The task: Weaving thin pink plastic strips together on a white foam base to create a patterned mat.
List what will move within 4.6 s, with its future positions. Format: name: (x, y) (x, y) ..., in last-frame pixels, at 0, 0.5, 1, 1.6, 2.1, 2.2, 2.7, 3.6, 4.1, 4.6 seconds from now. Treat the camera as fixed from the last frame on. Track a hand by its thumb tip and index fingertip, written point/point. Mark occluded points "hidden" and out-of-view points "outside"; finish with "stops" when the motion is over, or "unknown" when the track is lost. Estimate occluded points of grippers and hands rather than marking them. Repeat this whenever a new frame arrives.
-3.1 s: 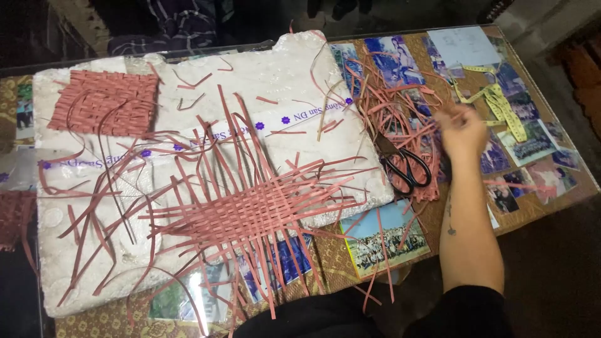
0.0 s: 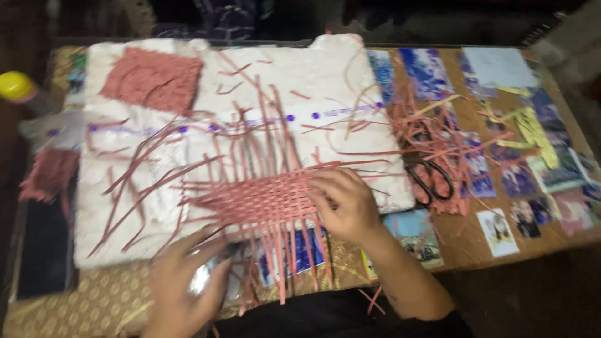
partly woven pink mat with loose ends: (268, 199) (274, 197) (277, 195) (276, 193) (272, 193) (271, 191) (289, 190) (279, 192) (273, 197) (274, 198)
long thin pink plastic strip: (154, 145) (154, 145) (154, 145) (154, 145) (154, 145) (154, 145) (154, 145) (154, 145) (161, 156) (212, 141)
left hand: (241, 257)/(242, 235) (271, 211)/(263, 183) (275, 207)/(256, 178) (274, 200)/(255, 177) (271, 204)/(254, 177) (273, 208)/(257, 180) (269, 210)/(267, 193) (267, 206)/(264, 208) (270, 208)/(260, 192) (273, 208)/(252, 181)
right hand: (316, 191)/(309, 180) (276, 215)/(267, 199) (279, 190)/(276, 175) (280, 191)/(276, 179) (267, 216)/(258, 198) (242, 230)/(227, 212) (199, 188)/(194, 185) (188, 221)/(174, 216) (200, 179)/(181, 183) (212, 152)/(206, 149)

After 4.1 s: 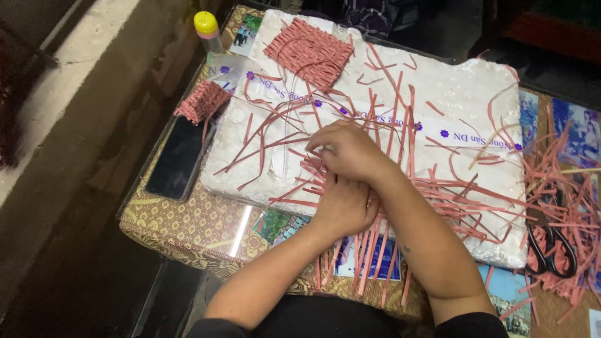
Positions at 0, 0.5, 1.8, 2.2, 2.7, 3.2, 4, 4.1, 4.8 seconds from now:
partly woven pink mat with loose ends: (376, 192) (382, 193) (397, 196) (397, 196) (397, 196) (389, 199) stops
long thin pink plastic strip: (289, 117) (334, 120) (435, 193) (448, 191) (557, 216) (541, 233) (476, 191) (477, 191) (477, 186)
left hand: (375, 201)/(367, 182) (381, 202)/(367, 169) (416, 200)/(423, 192) (393, 185)/(399, 189) (384, 195)/(372, 209) (411, 180)/(413, 174) (408, 179)/(411, 161) stops
right hand: (326, 148)/(309, 145) (343, 129)/(340, 124) (501, 193)/(493, 185) (510, 201)/(509, 203) outside (557, 260)/(556, 244) (432, 177)/(425, 175) (430, 184)/(421, 178) (433, 177)/(425, 172)

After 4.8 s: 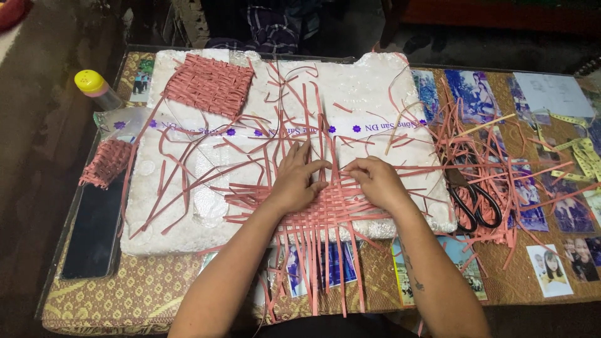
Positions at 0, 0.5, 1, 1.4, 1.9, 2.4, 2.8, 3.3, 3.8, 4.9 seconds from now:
left hand: (327, 186)/(332, 169) (327, 186)/(331, 168) (335, 188)/(331, 171) (337, 178)/(331, 175) (331, 179)/(329, 172) stops

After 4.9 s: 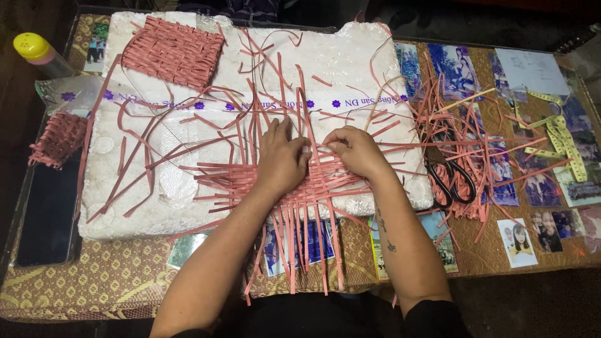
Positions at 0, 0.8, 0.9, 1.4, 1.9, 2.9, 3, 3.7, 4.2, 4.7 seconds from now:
partly woven pink mat with loose ends: (305, 184) (303, 184) (303, 184) (304, 184) (299, 183) (293, 183) (292, 183) (292, 187) stops
long thin pink plastic strip: (377, 146) (384, 147) (378, 147) (367, 148) (365, 148) (327, 136) (325, 137) (313, 143) (310, 145) (315, 144)
left hand: (309, 157)/(307, 148) (305, 146)/(300, 150) (304, 145)/(299, 150) (302, 145)/(298, 149) (294, 132)/(296, 132) (295, 129)/(290, 124) (296, 129)/(291, 125) (286, 142)/(293, 143) (292, 149)/(292, 153) (288, 158)/(289, 153)
right hand: (330, 145)/(324, 144) (333, 153)/(328, 144) (317, 145)/(314, 140) (309, 150)/(306, 147) (310, 147)/(307, 147) (309, 142)/(307, 141) (308, 143)/(307, 143) (305, 143)/(305, 144) (302, 149)/(303, 150) (304, 153)/(302, 154)

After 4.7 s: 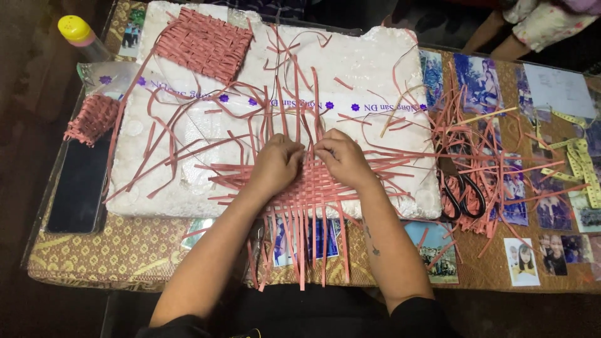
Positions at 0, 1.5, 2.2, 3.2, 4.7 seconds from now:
partly woven pink mat with loose ends: (305, 186) (297, 185) (290, 186) (292, 185) (302, 187)
long thin pink plastic strip: (329, 144) (329, 136) (324, 135) (307, 151) (298, 151)
left hand: (302, 155)/(303, 150) (297, 138)/(298, 147) (288, 155)/(300, 151) (282, 150)/(282, 155) (293, 166)/(293, 172)
right hand: (317, 151)/(315, 153) (308, 152)/(303, 151) (307, 150)/(304, 152) (302, 154)/(298, 145) (296, 151)/(293, 152)

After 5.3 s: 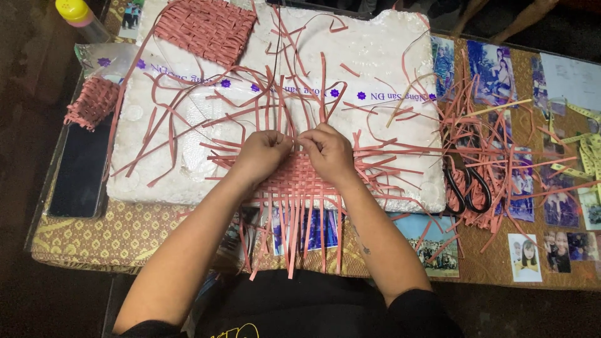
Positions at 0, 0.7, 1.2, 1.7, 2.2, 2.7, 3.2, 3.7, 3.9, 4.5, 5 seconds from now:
partly woven pink mat with loose ends: (297, 175) (294, 175) (286, 176) (289, 177) (285, 178) (280, 181) (275, 179) (273, 178) stops
long thin pink plastic strip: (302, 139) (301, 136) (294, 141) (292, 139) (277, 142) (279, 143) (276, 143) (272, 144) stops
left hand: (294, 144)/(294, 151) (287, 148)/(286, 139) (282, 140)/(285, 138) (278, 142)/(275, 126) (269, 142)/(264, 126) (263, 138)/(262, 136) (258, 146)/(268, 137) (261, 149)/(268, 144) (263, 148)/(268, 145) (257, 142)/(261, 146) (261, 147)/(263, 152)
right hand: (300, 137)/(298, 140) (300, 137)/(298, 139) (296, 143)/(295, 143) (291, 143)/(288, 135) (279, 142)/(277, 143) (281, 143)/(282, 144) (280, 146)/(281, 145) (278, 146)/(276, 144) (277, 146)/(275, 145) stops

